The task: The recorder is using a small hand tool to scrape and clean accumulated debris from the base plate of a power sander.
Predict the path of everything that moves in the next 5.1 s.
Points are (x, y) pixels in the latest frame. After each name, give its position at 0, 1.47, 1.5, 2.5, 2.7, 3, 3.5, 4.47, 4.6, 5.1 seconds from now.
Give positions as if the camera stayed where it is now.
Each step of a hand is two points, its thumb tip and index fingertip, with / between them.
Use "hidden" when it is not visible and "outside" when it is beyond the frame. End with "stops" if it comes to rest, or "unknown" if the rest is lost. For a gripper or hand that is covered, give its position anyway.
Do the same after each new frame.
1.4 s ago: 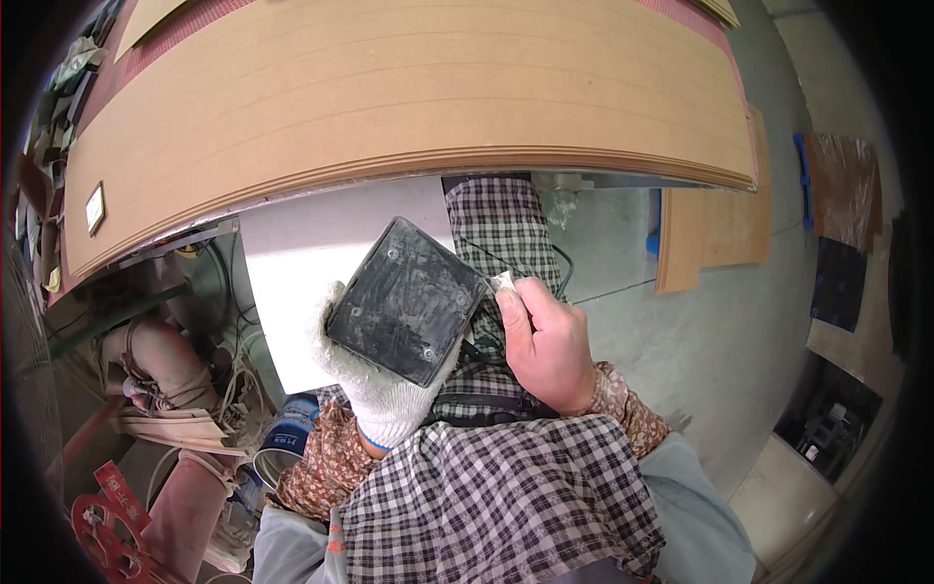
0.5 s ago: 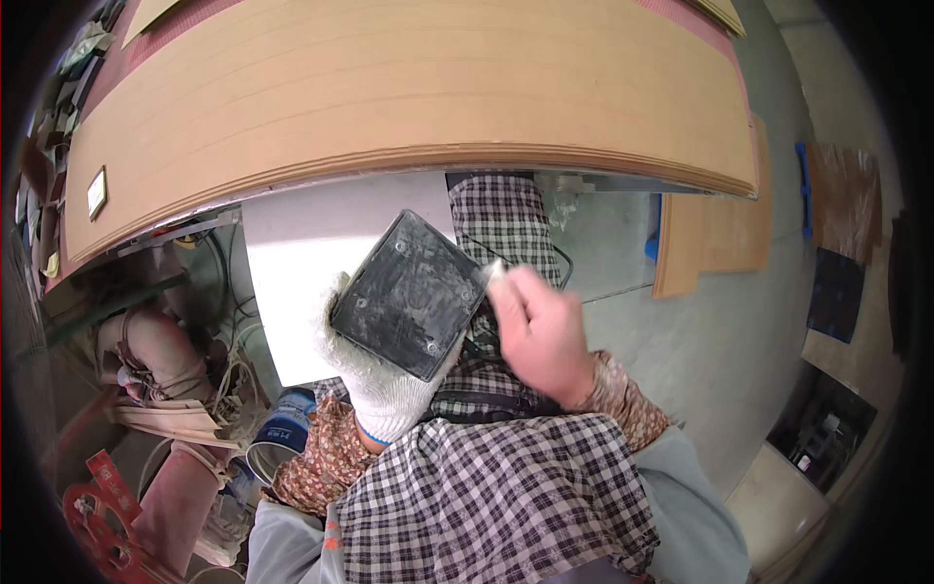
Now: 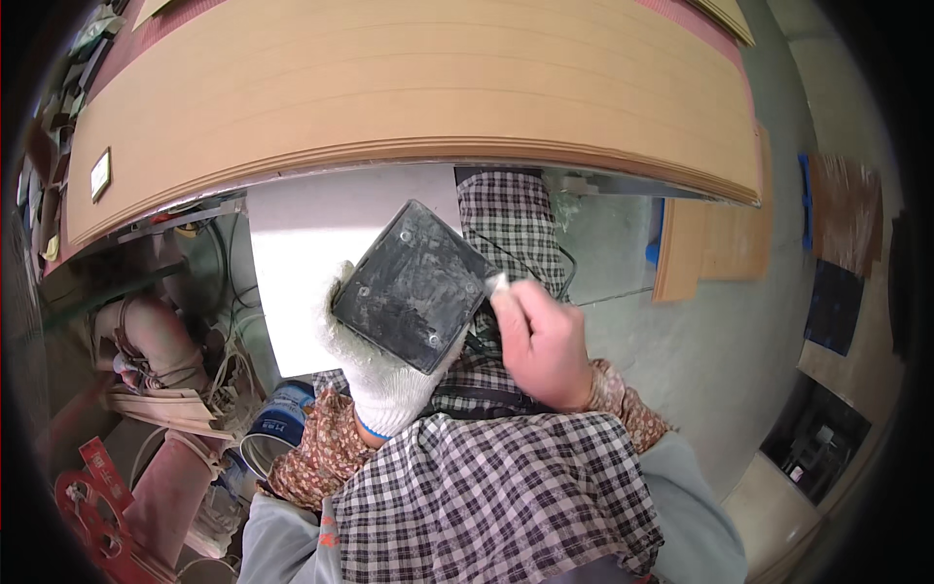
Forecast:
green power sander with black base plate: (414, 288) (422, 291) (421, 291) (428, 282) stops
small metal scraper blade: (496, 283) (492, 302) (492, 303) (473, 313) (484, 290) (454, 343) (449, 357) (524, 286) (528, 286) (546, 286)
left hand: (424, 331)/(384, 274) (443, 331)/(372, 267) (443, 330)/(370, 267) (466, 333)/(362, 266) (468, 328)/(387, 257) (456, 331)/(360, 267) (456, 323)/(341, 255) (477, 325)/(352, 262) (479, 329)/(362, 256) (473, 328)/(371, 251)
right hand: (496, 291)/(505, 311) (488, 308)/(502, 326) (489, 313)/(501, 329) (471, 320)/(488, 341) (477, 300)/(495, 327) (451, 351)/(469, 364) (448, 371)/(469, 376) (488, 323)/(497, 339) (439, 381)/(454, 375) (511, 309)/(523, 304)

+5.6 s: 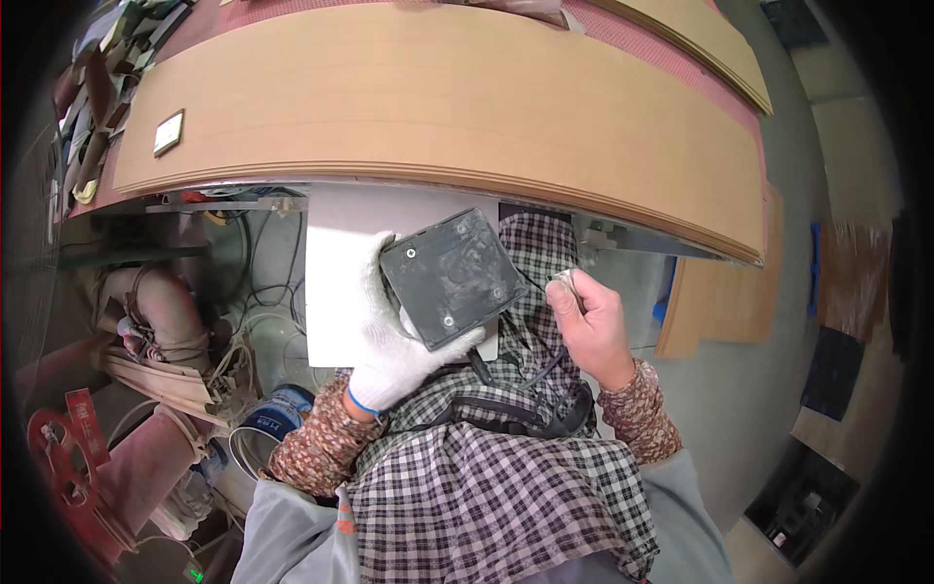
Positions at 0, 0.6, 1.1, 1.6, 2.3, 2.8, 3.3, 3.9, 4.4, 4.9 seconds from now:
green power sander with black base plate: (451, 279) (398, 267) (418, 314) (448, 299) (459, 310) (474, 328) (475, 327) (500, 336) (501, 306) (497, 334)
small metal scraper blade: (566, 286) (547, 264) (508, 292) (533, 298) (490, 302) (594, 227) (486, 317) (563, 231) (464, 323) (543, 313)
left hand: (472, 330)/(381, 238) (409, 337)/(354, 211) (368, 375)/(424, 227) (461, 395)/(399, 247) (469, 371)/(412, 272) (469, 392)/(434, 276) (474, 395)/(442, 285) (481, 394)/(464, 286) (492, 394)/(459, 275) (497, 387)/(454, 292)
right hand: (544, 290)/(555, 302) (506, 269)/(538, 295) (482, 295)/(465, 296) (503, 298)/(494, 301) (498, 306)/(502, 287) (581, 236)/(592, 247) (497, 319)/(511, 328) (553, 238)/(564, 259) (479, 331)/(488, 339) (542, 321)/(554, 327)

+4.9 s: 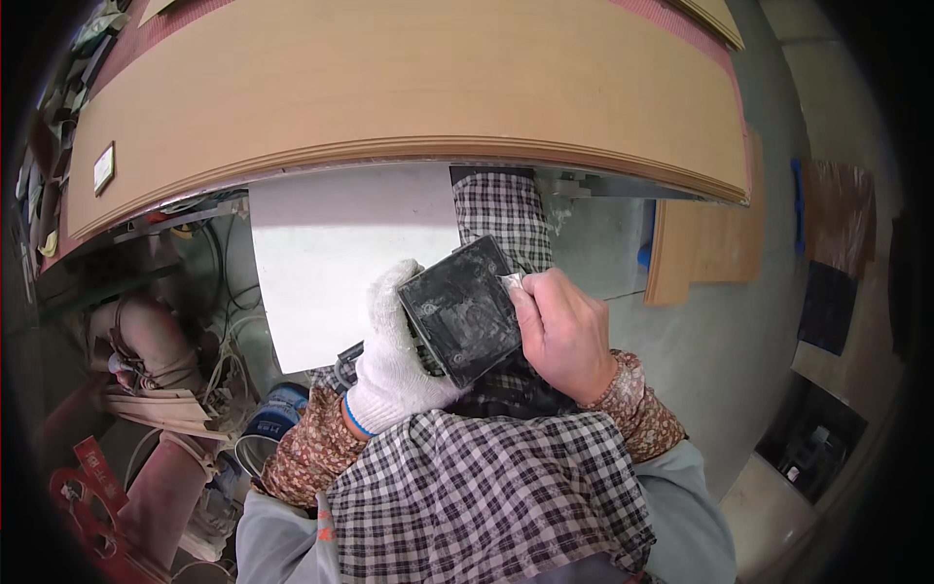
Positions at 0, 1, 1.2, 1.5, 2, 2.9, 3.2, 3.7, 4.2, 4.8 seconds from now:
small metal scraper blade: (512, 282) (502, 278) (501, 282) (497, 310) (500, 257) (470, 317) (461, 327) (451, 304) (443, 309) (537, 319)
left hand: (475, 365)/(413, 271) (479, 356)/(427, 282) (478, 355)/(424, 272) (479, 355)/(436, 276) (479, 352)/(424, 272) (479, 350)/(436, 280) (478, 353)/(436, 279) (474, 344)/(432, 275) (481, 349)/(440, 270) (479, 353)/(420, 276)
right hand: (512, 290)/(526, 295) (507, 284)/(515, 275) (510, 287)/(509, 275) (515, 313)/(505, 303) (506, 272)/(505, 262) (487, 324)/(477, 316) (483, 330)/(477, 325) (467, 310)/(466, 305) (470, 295)/(469, 295) (537, 323)/(541, 319)

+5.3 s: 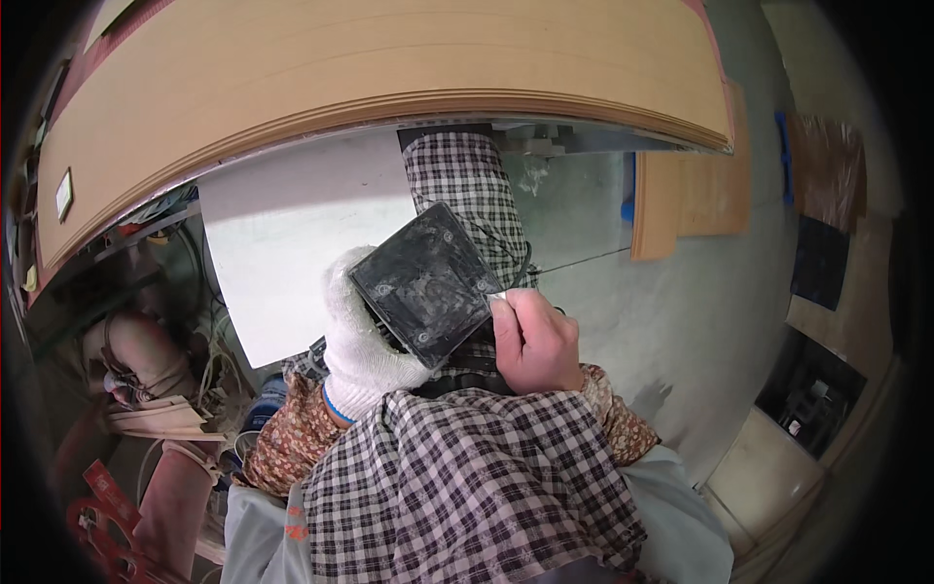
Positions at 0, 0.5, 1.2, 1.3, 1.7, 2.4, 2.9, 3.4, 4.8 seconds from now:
small metal scraper blade: (496, 296) (487, 297) (470, 298) (487, 276) (481, 275) (475, 320) (556, 242) (509, 278) (471, 309)
right hand: (492, 298)/(497, 302) (483, 297)/(495, 310) (467, 302)/(486, 316) (483, 282)/(499, 298) (474, 284)/(489, 297) (474, 321)/(493, 341) (541, 242)/(552, 258) (506, 282)/(517, 301) (466, 308)/(489, 333)

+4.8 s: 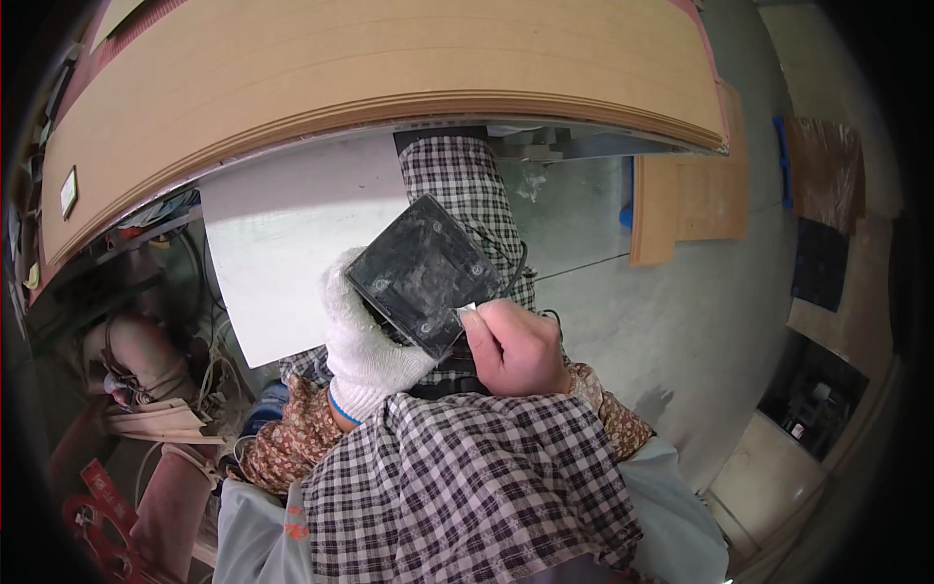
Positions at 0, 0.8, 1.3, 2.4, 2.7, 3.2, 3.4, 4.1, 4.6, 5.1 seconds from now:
small metal scraper blade: (467, 310) (467, 314) (462, 325) (474, 309) (456, 325) (458, 325) (459, 324) (450, 325) (452, 324) (462, 323)
right hand: (462, 308)/(485, 333) (462, 316)/(484, 341) (460, 323)/(479, 341) (466, 315)/(484, 336) (453, 327)/(472, 345) (455, 324)/(475, 348) (455, 327)/(475, 348) (446, 327)/(470, 347) (444, 324)/(467, 347) (457, 325)/(477, 346)

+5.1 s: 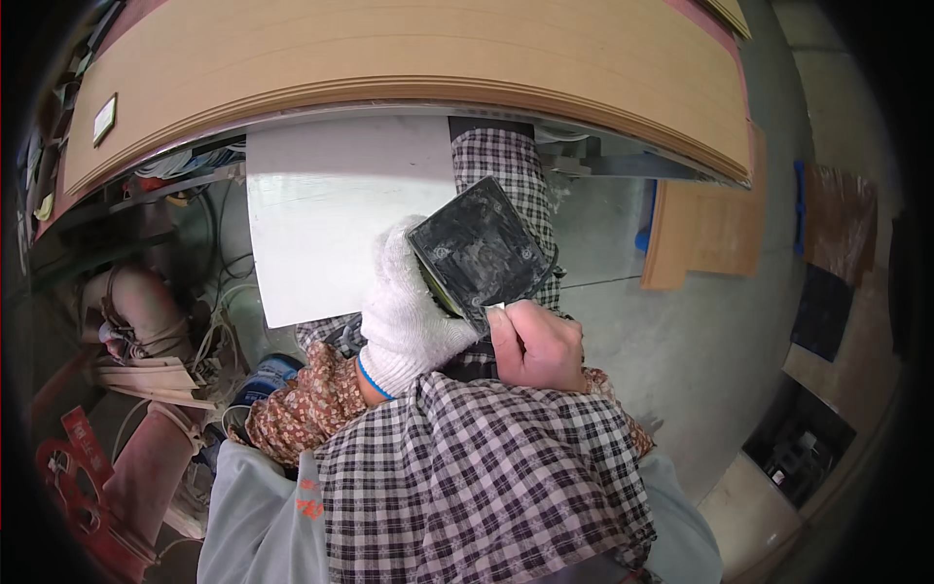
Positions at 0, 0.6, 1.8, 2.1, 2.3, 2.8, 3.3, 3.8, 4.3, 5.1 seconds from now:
small metal scraper blade: (495, 308) (490, 310) (484, 308) (478, 309) (472, 293) (473, 306) (470, 284) (469, 300) (469, 315) (473, 309)
left hand: (486, 300)/(424, 217) (486, 300)/(426, 219) (481, 301)/(430, 205) (468, 315)/(444, 207) (464, 310)/(444, 187) (462, 314)/(449, 188) (463, 311)/(450, 185) (462, 318)/(449, 188) (467, 316)/(459, 191) (467, 312)/(457, 190)
right hand: (491, 309)/(506, 332) (485, 310)/(506, 336) (480, 312)/(496, 318) (489, 312)/(492, 299) (490, 295)/(481, 286) (493, 305)/(478, 299) (480, 288)/(476, 276) (485, 297)/(474, 288) (485, 314)/(474, 305) (491, 311)/(476, 304)

